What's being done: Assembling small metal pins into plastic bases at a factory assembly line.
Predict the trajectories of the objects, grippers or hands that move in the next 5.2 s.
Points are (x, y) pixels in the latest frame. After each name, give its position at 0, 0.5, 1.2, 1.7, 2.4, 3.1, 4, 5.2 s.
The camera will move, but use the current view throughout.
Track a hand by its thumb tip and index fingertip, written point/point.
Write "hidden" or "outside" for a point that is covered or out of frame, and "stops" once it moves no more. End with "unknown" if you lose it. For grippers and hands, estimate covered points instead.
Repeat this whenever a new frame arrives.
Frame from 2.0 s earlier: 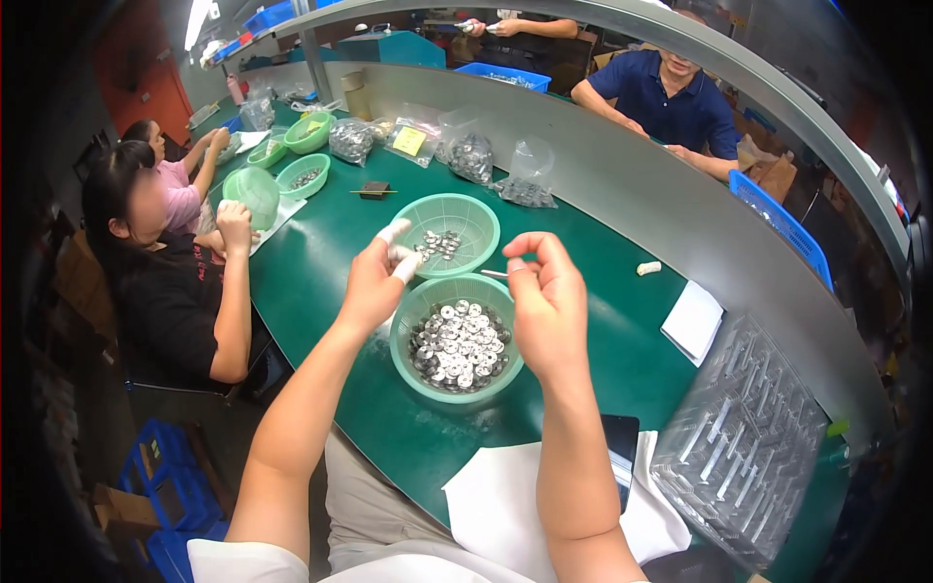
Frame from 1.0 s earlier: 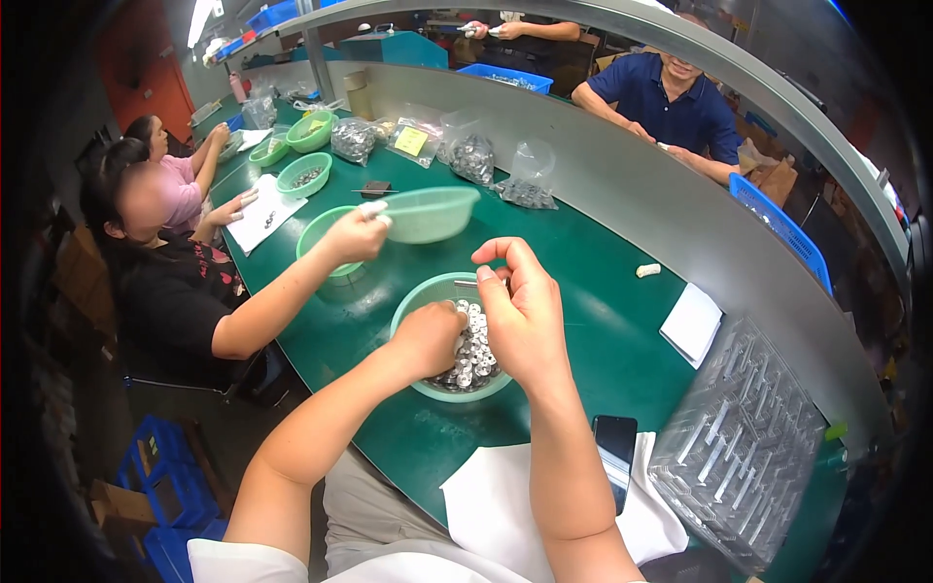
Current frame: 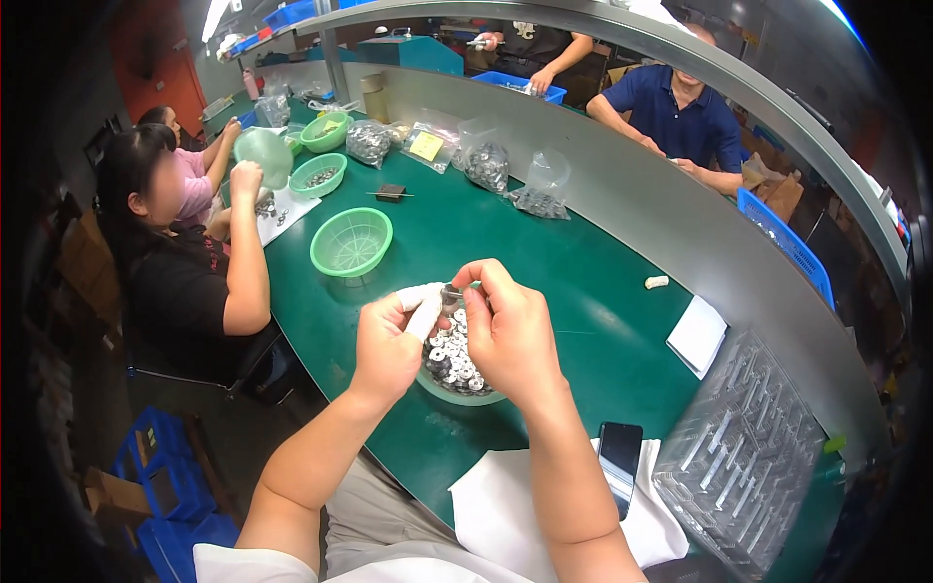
thin metal pin: (456, 294) (454, 301) (441, 316) (460, 311) (485, 294) (512, 280) (464, 299) (437, 301)
small silver round base: (448, 296) (439, 300) (427, 318) (448, 311) (468, 274) (486, 241) stops
small silver round base: hidden hidden hidden hidden hidden hidden (451, 296) (424, 301)
left hand: (439, 303)/(451, 293) (437, 322)/(437, 298) (420, 302)/(442, 328) (412, 299)/(457, 323) (463, 293)/(477, 293) (459, 329)/(471, 316) (446, 305)/(457, 283) (421, 294)/(425, 301)
right hand: (471, 291)/(466, 286) (471, 293)/(464, 289) (454, 305)/(444, 298) (466, 300)/(461, 291) (499, 288)/(493, 273) (532, 270)/(526, 258) (477, 286)/(468, 279) (447, 282)/(430, 284)

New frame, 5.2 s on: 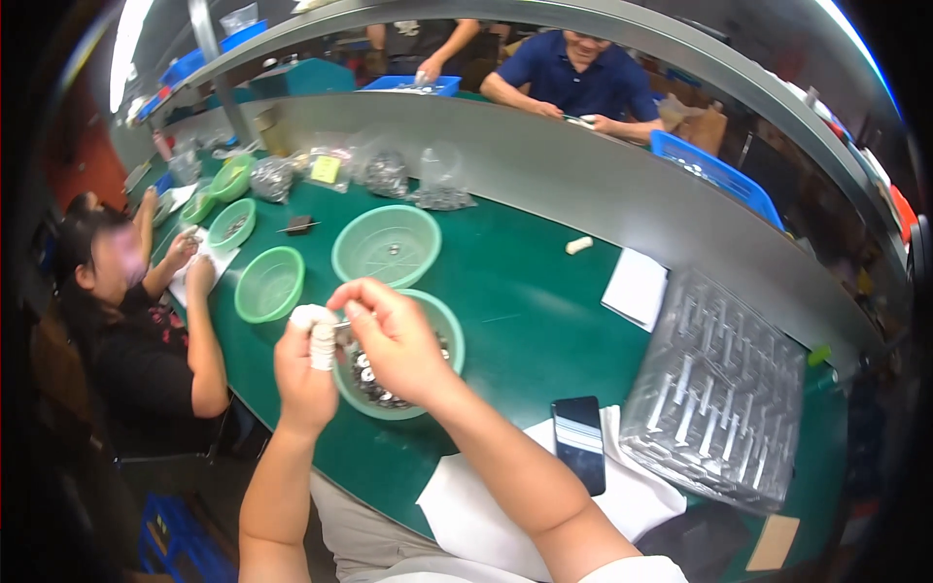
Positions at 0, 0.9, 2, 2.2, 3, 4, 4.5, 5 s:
thin metal pin: (343, 325) (328, 343) (321, 353) (325, 351) (327, 348) (366, 343) (332, 379) (306, 407)
small silver round base: (334, 328) (319, 346) (312, 352) (313, 354) (315, 352) (351, 355) (352, 364) (296, 411)
left hand: (328, 322)/(336, 327) (305, 338)/(328, 339) (301, 345)/(318, 375) (321, 359)/(322, 354) (326, 361)/(324, 345) (379, 387)/(358, 358) (364, 383)/(338, 360) (311, 422)/(286, 416)
right hand: (347, 305)/(334, 310) (326, 324)/(319, 323) (333, 324)/(316, 329) (332, 319)/(314, 325) (338, 330)/(328, 339) (359, 311)/(371, 325) (349, 331)/(356, 335) (310, 399)/(328, 419)

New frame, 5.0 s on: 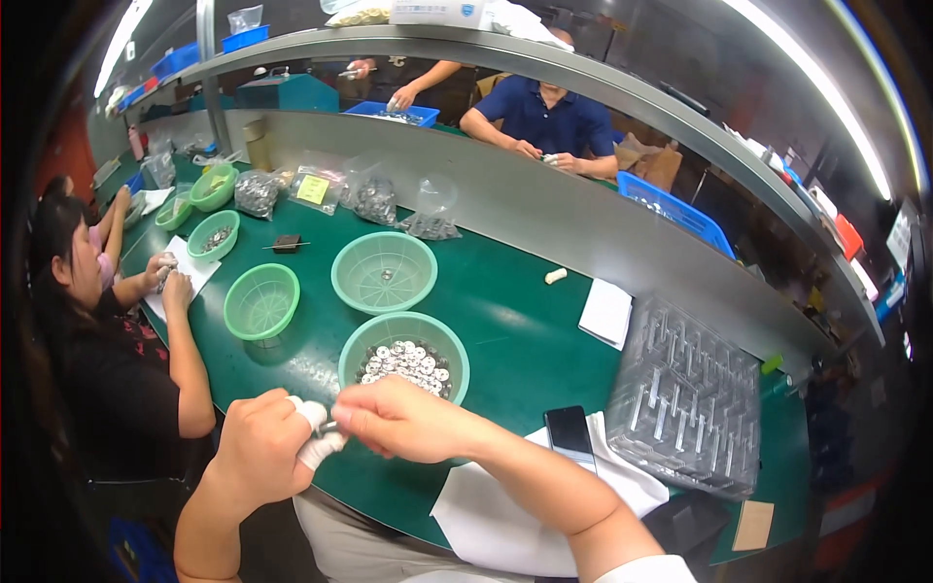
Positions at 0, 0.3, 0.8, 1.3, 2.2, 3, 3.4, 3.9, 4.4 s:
thin metal pin: (331, 424) (357, 478) (410, 560) (490, 516) (403, 475) (397, 468) (406, 463) (404, 490) (409, 480)
small silver round base: (321, 429) hidden hidden hidden (381, 459) (385, 464) (395, 461) (395, 490) (399, 476)
left hand: (337, 439)/(312, 434) (341, 500)/(328, 488) (383, 564)/(366, 554) (293, 495)/(272, 506) (369, 457)/(395, 445) (378, 475)/(397, 445) (390, 473)/(401, 437) (401, 494)/(394, 487) (403, 480)/(404, 485)
right hand: (339, 415)/(352, 435) (362, 487)/(387, 504) (417, 571)/(448, 572) (499, 523)/(526, 525) (407, 480)/(411, 479) (405, 477)/(403, 470) (415, 471)/(413, 467) (414, 491)/(417, 496) (415, 483)/(420, 484)

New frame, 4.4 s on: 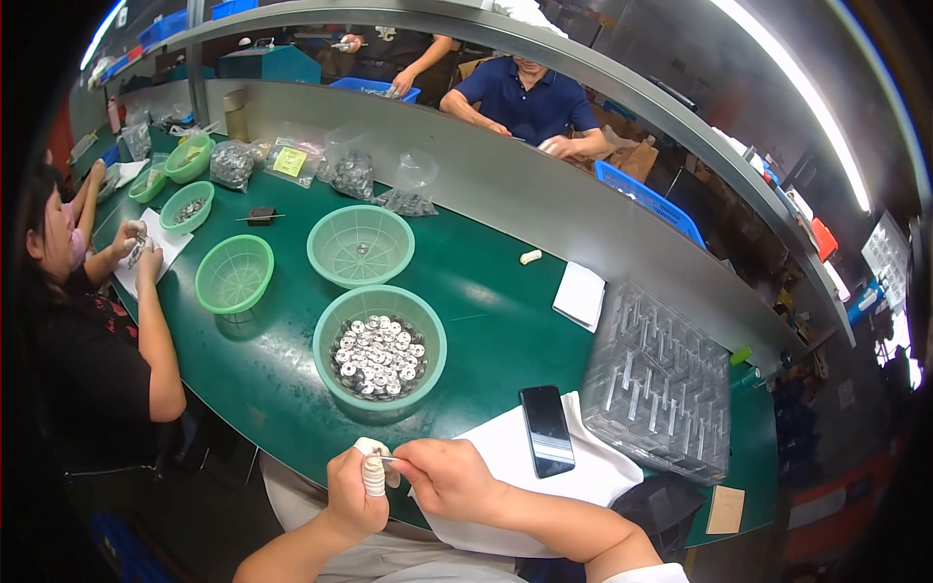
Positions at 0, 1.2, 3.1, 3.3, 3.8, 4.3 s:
thin metal pin: (391, 459) (410, 468) (366, 477) (364, 473) (375, 463) hidden
small silver round base: (379, 456) (401, 469) (356, 475) (358, 469) (366, 462) hidden
left hand: (384, 460)/(385, 465) (416, 482)/(391, 465) (360, 481)/(366, 467) (361, 472)/(361, 456) (369, 474)/(371, 454) (406, 499)/(395, 475)
right hand: (397, 463)/(402, 463) (417, 467)/(415, 482) (379, 485)/(382, 484) (373, 478)/(382, 478) (384, 467)/(389, 469) (393, 489)/(398, 498)

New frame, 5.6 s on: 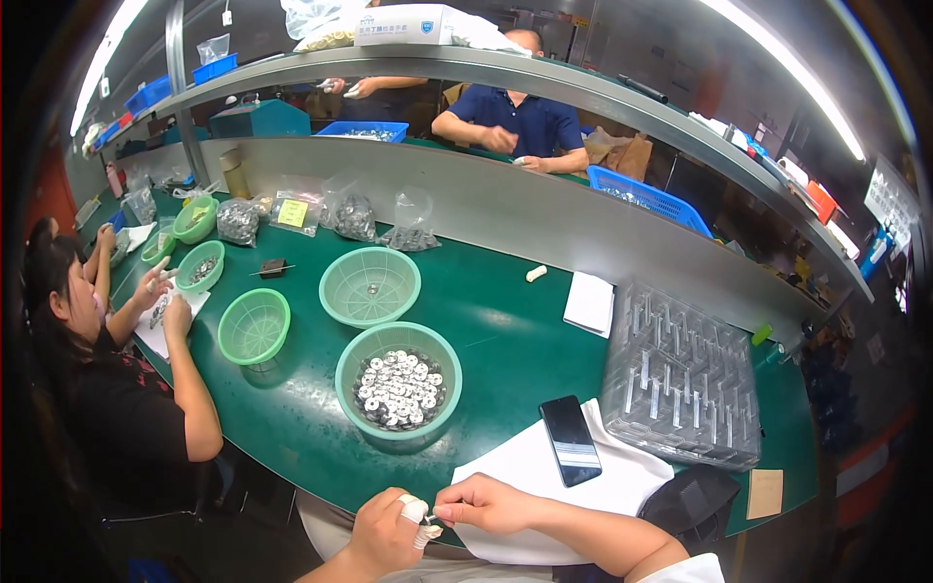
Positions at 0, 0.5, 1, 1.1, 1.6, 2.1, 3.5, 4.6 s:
thin metal pin: (432, 517) (426, 503) (431, 518) (433, 512) hidden hidden (444, 534) (433, 525)
small silver round base: (426, 519) (418, 502) (427, 520) (427, 512) (453, 515) (445, 518) hidden hidden
left hand: (438, 521)/(424, 511) (433, 508)/(419, 509) (431, 524)/(421, 518) (433, 520)/(424, 517) (467, 537)/(441, 515) (452, 538)/(427, 516) (413, 548)/(406, 536) (346, 535)/(332, 542)
right hand: (437, 513)/(450, 525) (431, 502)/(434, 506) (438, 515)/(443, 521) (437, 511)/(440, 517) (461, 503)/(473, 527) (450, 508)/(463, 533) (436, 540)/(451, 552) (453, 535)/(477, 528)

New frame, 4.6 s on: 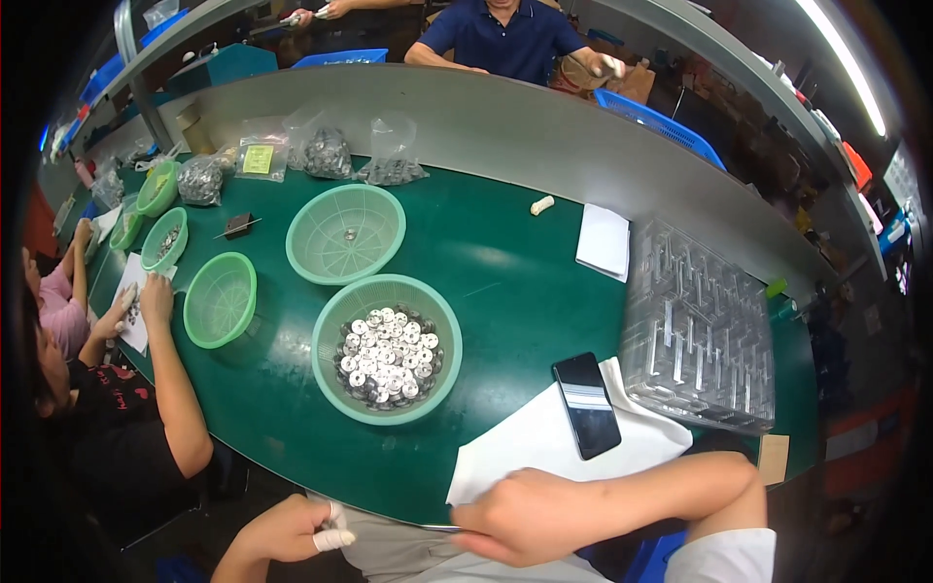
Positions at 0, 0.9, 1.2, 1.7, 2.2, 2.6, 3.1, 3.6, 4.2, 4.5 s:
thin metal pin: (439, 528) (266, 487) (296, 418) (263, 491) (282, 440) (288, 411) (290, 387) (293, 378) (299, 344) (300, 326)
left hand: (346, 531)/(333, 536) (266, 225)/(271, 229) (280, 110)/(281, 108) (381, 356)/(389, 322) (372, 373)/(378, 354) (384, 381)/(381, 364) (391, 370)/(383, 352) (369, 349)/(364, 331) (287, 343)/(277, 322) (254, 336)/(251, 316)
right hand: (463, 540)/(489, 527) (293, 505)/(334, 489) (331, 455)/(365, 434) (310, 518)/(341, 504) (303, 448)/(341, 441) (305, 419)/(352, 414) (308, 398)/(350, 396) (311, 392)/(353, 393) (313, 350)/(323, 350) (322, 329)/(343, 337)

